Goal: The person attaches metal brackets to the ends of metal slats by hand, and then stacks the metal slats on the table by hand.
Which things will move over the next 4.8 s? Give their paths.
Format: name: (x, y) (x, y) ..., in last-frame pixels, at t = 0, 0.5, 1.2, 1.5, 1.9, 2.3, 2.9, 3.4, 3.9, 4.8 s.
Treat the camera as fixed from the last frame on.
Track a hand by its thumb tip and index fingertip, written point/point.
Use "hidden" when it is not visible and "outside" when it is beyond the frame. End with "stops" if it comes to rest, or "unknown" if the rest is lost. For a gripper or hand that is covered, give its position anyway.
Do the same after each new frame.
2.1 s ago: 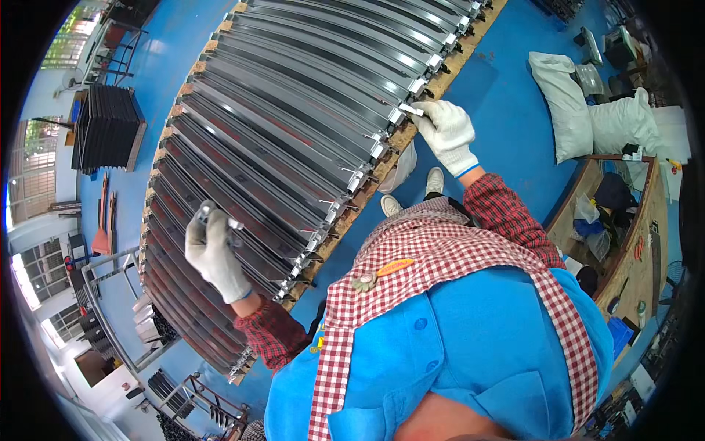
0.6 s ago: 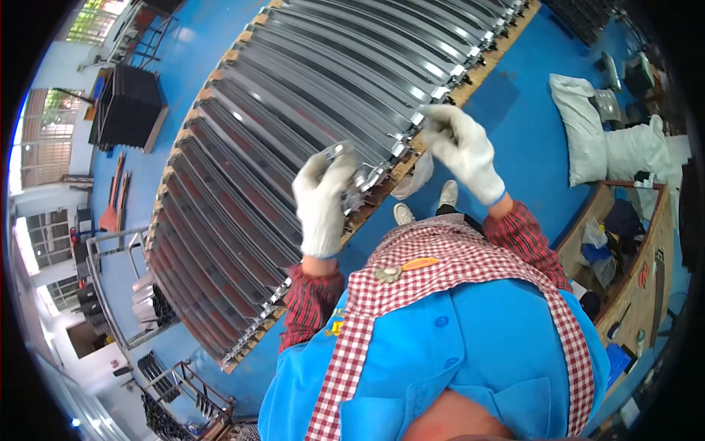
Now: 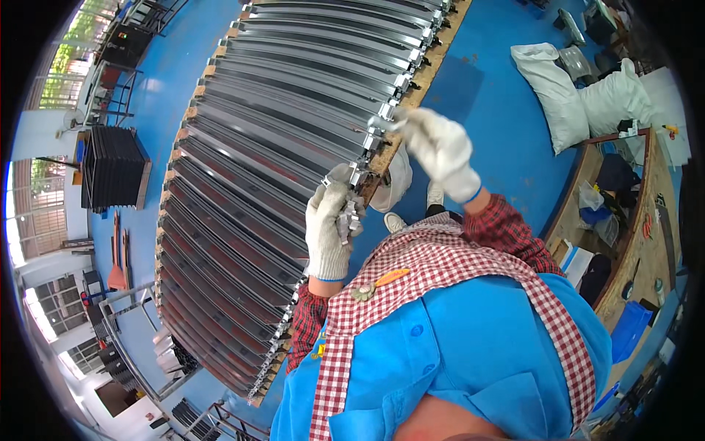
bunch of metal brackets: (349, 215) (347, 214) (345, 214) (345, 215) (357, 201) (379, 206) (371, 214) (389, 194) (396, 157) (399, 161)
silver metal bracket: (383, 123) (400, 101) (393, 104) (396, 104) (390, 108) (390, 108) (390, 108) (390, 108) hidden hidden
silver metal bracket: hidden hidden hidden hidden hidden (382, 163) (412, 79) (402, 78) stops
silver metal bracket: hidden hidden hidden hidden hidden hidden hidden hidden (404, 134) (425, 55)
left hand: (333, 184)/(342, 173) (331, 185)/(338, 172) (331, 184)/(337, 172) (333, 181)/(341, 170) (346, 168)/(359, 156) (376, 173)/(374, 152) (369, 179)/(371, 166) (384, 156)/(388, 150) (373, 123)/(386, 119) (375, 125)/(400, 138)
right hand: (401, 132)/(397, 117) (416, 101)/(416, 93) (403, 104)/(406, 96) (399, 109)/(400, 100) (413, 109)/(404, 100) (397, 140)/(393, 142) (423, 81)/(422, 75) (411, 85)/(405, 71) (428, 140)/(404, 114) (438, 60)/(438, 55)

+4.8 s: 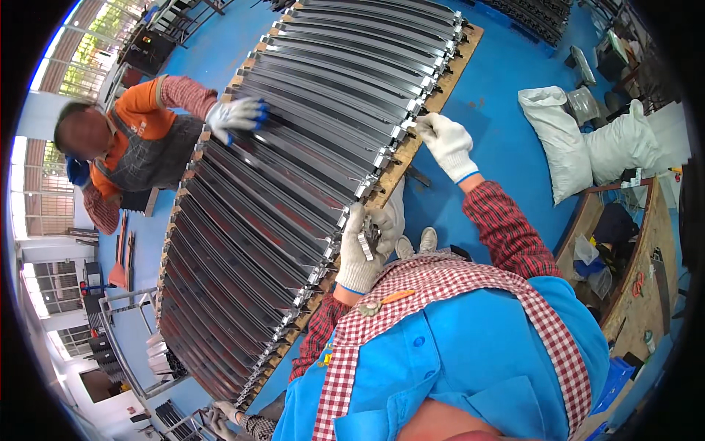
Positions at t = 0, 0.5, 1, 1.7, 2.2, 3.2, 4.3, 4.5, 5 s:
bunch of metal brackets: (368, 239) (365, 244) (353, 276) (338, 315) (345, 275) (330, 277) hidden hidden hidden
silver metal bracket: hidden hidden hidden (386, 164) (447, 94) (420, 101) (400, 121) stops
silver metal bracket: hidden hidden hidden hidden hidden hidden (350, 214) (388, 195) (439, 82)
left hand: (349, 204)/(371, 218) (348, 208)/(369, 221) (373, 210)/(383, 194) (310, 302)/(316, 288) (332, 242)/(346, 231) (316, 246)/(330, 236) (333, 194)/(328, 175) (383, 186)/(366, 153) (393, 173)/(382, 155)
right hand: (423, 130)/(424, 124) (406, 131)/(407, 127) (383, 224)/(382, 219) (379, 180)/(368, 175) (451, 101)/(456, 94) (428, 99)/(434, 99) (361, 224)/(358, 212) (392, 209)/(391, 200) (448, 87)/(453, 86)

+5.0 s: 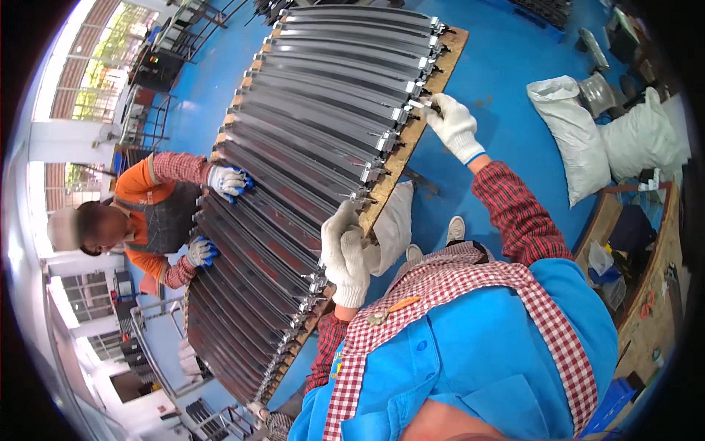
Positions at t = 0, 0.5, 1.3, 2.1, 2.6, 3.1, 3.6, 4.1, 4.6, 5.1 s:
silver metal bracket: (418, 105) (410, 111) (411, 106) (404, 106) (404, 108) (412, 106) hidden hidden hidden hidden
left hand: (349, 230)/(345, 206) (331, 251)/(343, 235) (324, 251)/(337, 233) (315, 256)/(332, 238) (315, 257)/(331, 240) (323, 240)/(341, 230) (425, 215)/(432, 192) (544, 310)/(546, 292) (580, 347)/(583, 331) (576, 347)/(577, 332)
right hand: (428, 109)/(434, 106) (420, 113)/(423, 109) (422, 114)/(422, 106) (412, 106)/(417, 106) (412, 105)/(418, 103) (447, 110)/(445, 102) (598, 290)/(592, 285) outside outside outside

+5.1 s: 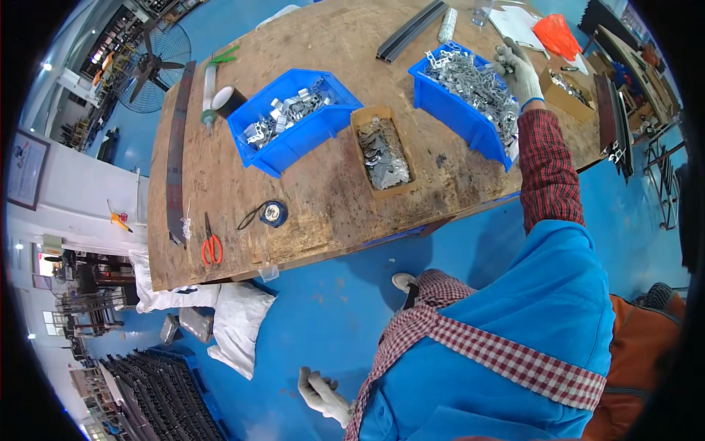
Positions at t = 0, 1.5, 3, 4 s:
small handful of metal brackets: (503, 64) outside outside outside
left hand: (311, 377)/(308, 369) outside outside outside
right hand: (505, 48)/(504, 39) outside outside outside

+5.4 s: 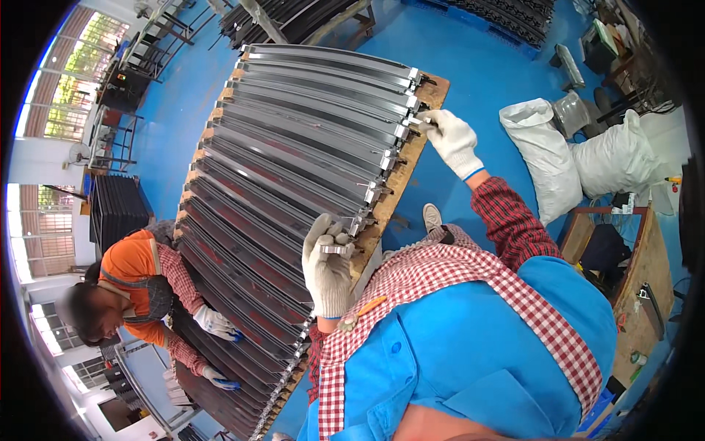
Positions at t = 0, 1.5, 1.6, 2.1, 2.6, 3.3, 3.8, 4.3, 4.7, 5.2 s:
silver metal bracket: (418, 121) (411, 105) (411, 105) (411, 105) (411, 105) (411, 105) hidden hidden hidden hidden
silver metal bracket: (334, 249) (343, 216) (379, 140) (412, 95) (410, 96) (411, 76) hidden hidden hidden hidden
left hand: (326, 240)/(324, 219) (330, 229)/(320, 214) (324, 228)/(319, 213) (324, 236)/(325, 223) (321, 236)/(322, 224) (323, 239)/(323, 228) (345, 246)/(341, 237) (339, 297)/(336, 282) (354, 382)/(340, 375) (303, 391)/(304, 378)
right hand: (428, 126)/(426, 118) (370, 218)/(348, 210) (401, 151)/(391, 136) (421, 99)/(422, 91) (419, 100)/(417, 91) (415, 68)/(410, 58) (374, 68)/(375, 66) (345, 124)/(328, 117) (314, 268)/(299, 262) (286, 302)/(275, 300)

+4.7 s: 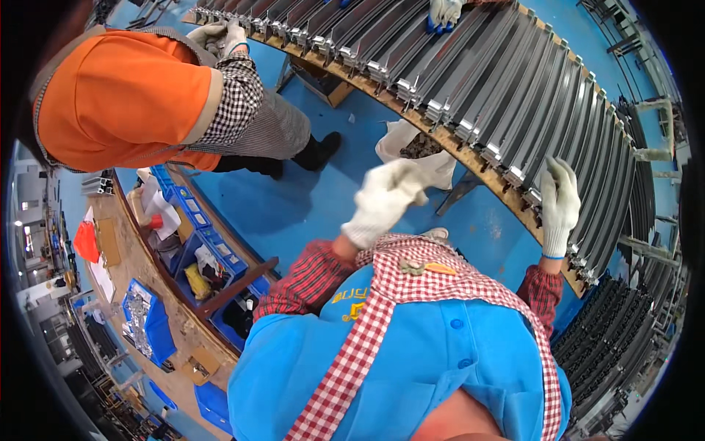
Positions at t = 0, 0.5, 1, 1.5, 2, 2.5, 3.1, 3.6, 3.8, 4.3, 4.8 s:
left hand: (420, 186)/(424, 165) (459, 126)/(443, 120) outside outside (376, 107)/(383, 96) (390, 116)/(388, 81) (358, 177)/(353, 149) (280, 219)/(268, 199) (258, 242)/(242, 227) (186, 372)/(182, 365) (185, 276)/(186, 271)
right hand: (547, 176)/(550, 161) (531, 137)/(532, 123) (566, 141)/(567, 127) (553, 115)/(554, 95) (466, 122)/(466, 116) (455, 148)/(453, 139) (424, 171)/(419, 159) (352, 216)/(342, 202) (332, 206)/(321, 197) (298, 220)/(290, 214) (301, 276)/(304, 266)

